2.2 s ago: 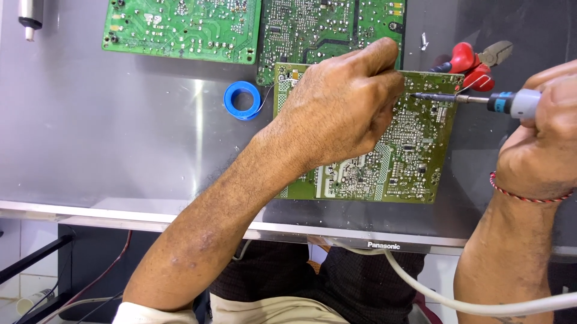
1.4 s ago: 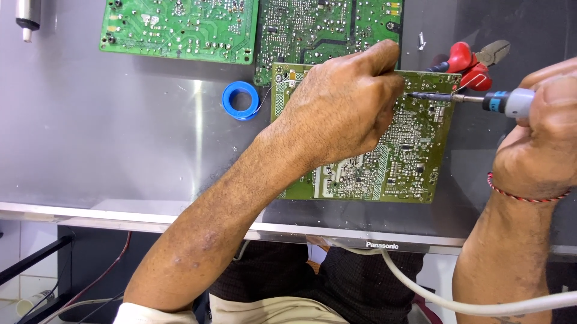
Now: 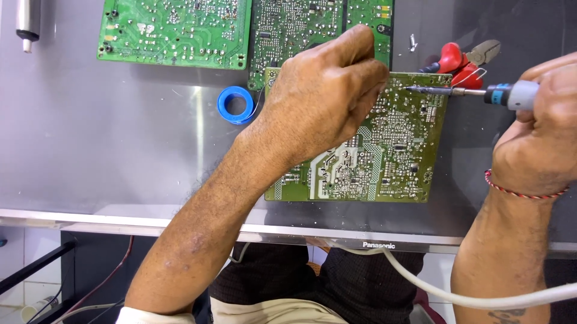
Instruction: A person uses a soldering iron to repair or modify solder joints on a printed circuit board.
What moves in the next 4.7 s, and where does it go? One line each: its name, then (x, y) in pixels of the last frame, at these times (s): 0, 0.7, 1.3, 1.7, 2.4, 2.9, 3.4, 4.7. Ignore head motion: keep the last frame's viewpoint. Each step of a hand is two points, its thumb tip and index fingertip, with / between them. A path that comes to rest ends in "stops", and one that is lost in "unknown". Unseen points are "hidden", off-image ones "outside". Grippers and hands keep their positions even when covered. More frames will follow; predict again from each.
thin silver solder wire: (267, 87) (277, 82) stops
left hand: (378, 77)/(373, 83) (382, 83)/(365, 97) (385, 85)/(369, 99) (384, 83)/(368, 95) (379, 81)/(364, 96) (385, 84)/(371, 94) stops
right hand: (552, 85)/(533, 110) (550, 81)/(524, 111) (547, 85)/(520, 104) (547, 87)/(535, 117) (540, 87)/(529, 116) (542, 89)/(532, 120) (544, 87)/(535, 118) (539, 92)/(532, 111)

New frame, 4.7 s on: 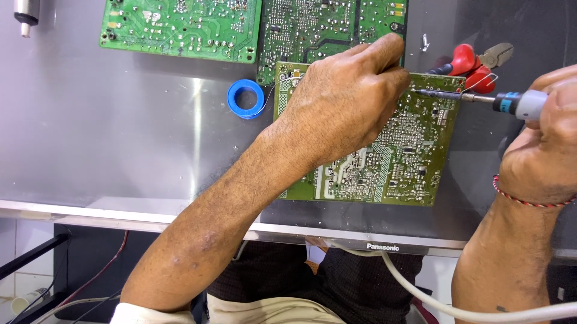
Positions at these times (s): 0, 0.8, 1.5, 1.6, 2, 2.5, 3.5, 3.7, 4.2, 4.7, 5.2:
left hand: (397, 82)/(383, 94) (402, 78)/(382, 89) (390, 80)/(384, 83) (390, 80)/(386, 84) (389, 79)/(385, 81) (386, 81)/(384, 85) (385, 85)/(386, 90) (381, 85)/(385, 91) (385, 86)/(393, 84) (387, 84)/(392, 85) (396, 86)/(395, 84)
right hand: (552, 97)/(544, 116) (555, 95)/(545, 123) (557, 93)/(543, 117) (557, 94)/(545, 122) (566, 88)/(544, 116) (558, 96)/(545, 124) (561, 90)/(552, 111) (559, 89)/(542, 118) stops

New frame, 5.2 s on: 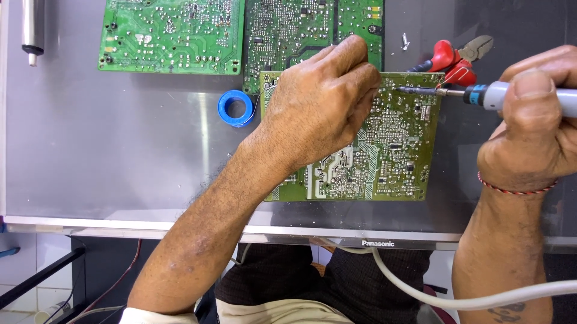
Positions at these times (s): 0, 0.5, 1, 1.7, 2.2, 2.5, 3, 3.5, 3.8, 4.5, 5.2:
thin silver solder wire: (270, 86) (268, 87) (268, 88) (269, 87) (268, 87) (266, 88) (259, 93) (259, 92) stops
left hand: (371, 86)/(370, 85) (365, 81)/(366, 83) (371, 79)/(362, 87) (367, 86)/(359, 96) (363, 83)/(361, 88) (367, 79)/(360, 84) (350, 84)/(357, 82) (364, 80)/(360, 82) (363, 81)/(357, 88) (362, 83)/(358, 91) (367, 81)/(355, 91)
right hand: (526, 77)/(514, 100) (527, 81)/(516, 107) (527, 81)/(518, 106) (528, 78)/(519, 106) (533, 79)/(522, 103) (534, 88)/(522, 114) (538, 85)/(532, 117) (526, 83)/(517, 110) (523, 87)/(510, 109) (524, 86)/(518, 111) (520, 83)/(511, 110)

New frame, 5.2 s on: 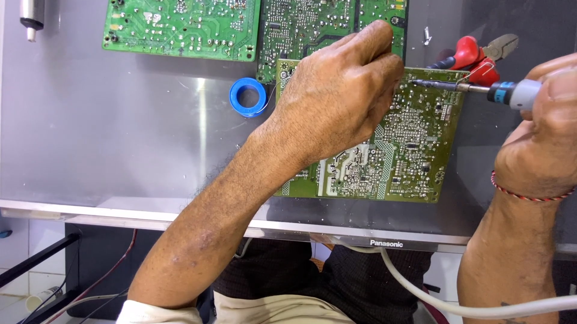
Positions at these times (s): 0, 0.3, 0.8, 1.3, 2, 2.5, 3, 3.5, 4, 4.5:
grey soldering iron: (502, 93) (503, 93) (504, 93) (505, 93) (502, 93) (504, 93) (505, 94) (503, 94) (515, 91) (505, 88)
left hand: (393, 75)/(378, 84) (395, 76)/(380, 86) (386, 71)/(373, 85) (391, 71)/(376, 84) (397, 76)/(382, 84) (397, 74)/(381, 85) (388, 67)/(374, 84) (398, 59)/(389, 57) (392, 64)/(386, 67) (392, 64)/(378, 74)
right hand: (549, 85)/(536, 113) (553, 84)/(535, 113) (549, 90)/(542, 119) (552, 88)/(542, 114) (552, 88)/(542, 118) (554, 92)/(546, 119) (552, 89)/(547, 119) (553, 87)/(539, 118) (569, 80)/(548, 117) (565, 75)/(541, 114)

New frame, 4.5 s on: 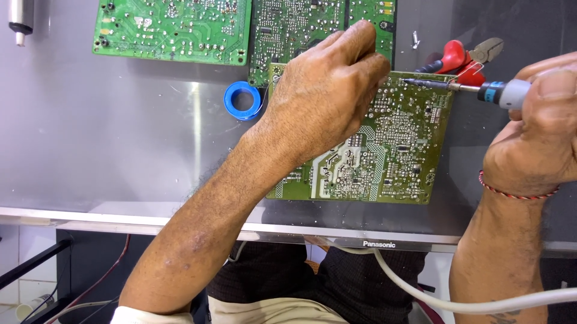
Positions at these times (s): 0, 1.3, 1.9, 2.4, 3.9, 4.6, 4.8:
left hand: (382, 68)/(368, 78) (384, 75)/(370, 83) (381, 68)/(369, 79) (373, 71)/(369, 74) (374, 73)/(362, 85) (364, 80)/(361, 89) (363, 80)/(362, 87)
right hand: (548, 79)/(527, 117) (545, 83)/(525, 115) (545, 86)/(532, 116) (548, 83)/(530, 113) (535, 79)/(512, 100) (540, 83)/(514, 111) (535, 86)/(517, 111)

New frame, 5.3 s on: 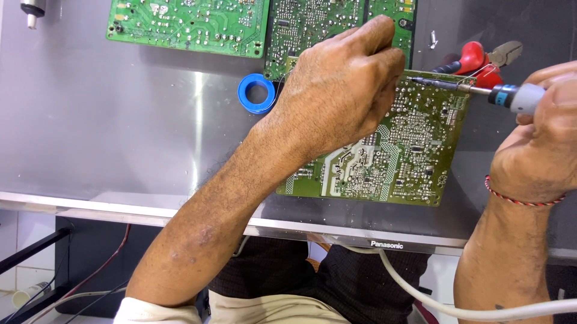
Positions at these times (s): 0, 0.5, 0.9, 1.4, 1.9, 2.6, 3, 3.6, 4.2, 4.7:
grey soldering iron: (504, 96) (502, 94) (506, 95) (502, 95) (505, 96) (501, 95) (503, 95) (502, 95) (499, 96) (485, 92)
left hand: (385, 74)/(378, 84) (391, 70)/(381, 83) (392, 68)/(381, 79) (397, 68)/(381, 82) (386, 69)/(377, 78) (383, 75)/(374, 87) (386, 73)/(380, 84) (379, 69)/(382, 74) (391, 70)/(390, 70) (398, 68)/(395, 66)
right hand: (555, 90)/(536, 108) (556, 86)/(538, 111) (562, 86)/(535, 108) (557, 84)/(533, 113) (560, 88)/(536, 109) (552, 88)/(537, 121) (557, 88)/(535, 111) (557, 90)/(538, 115) (552, 88)/(525, 108) (526, 89)/(512, 88)

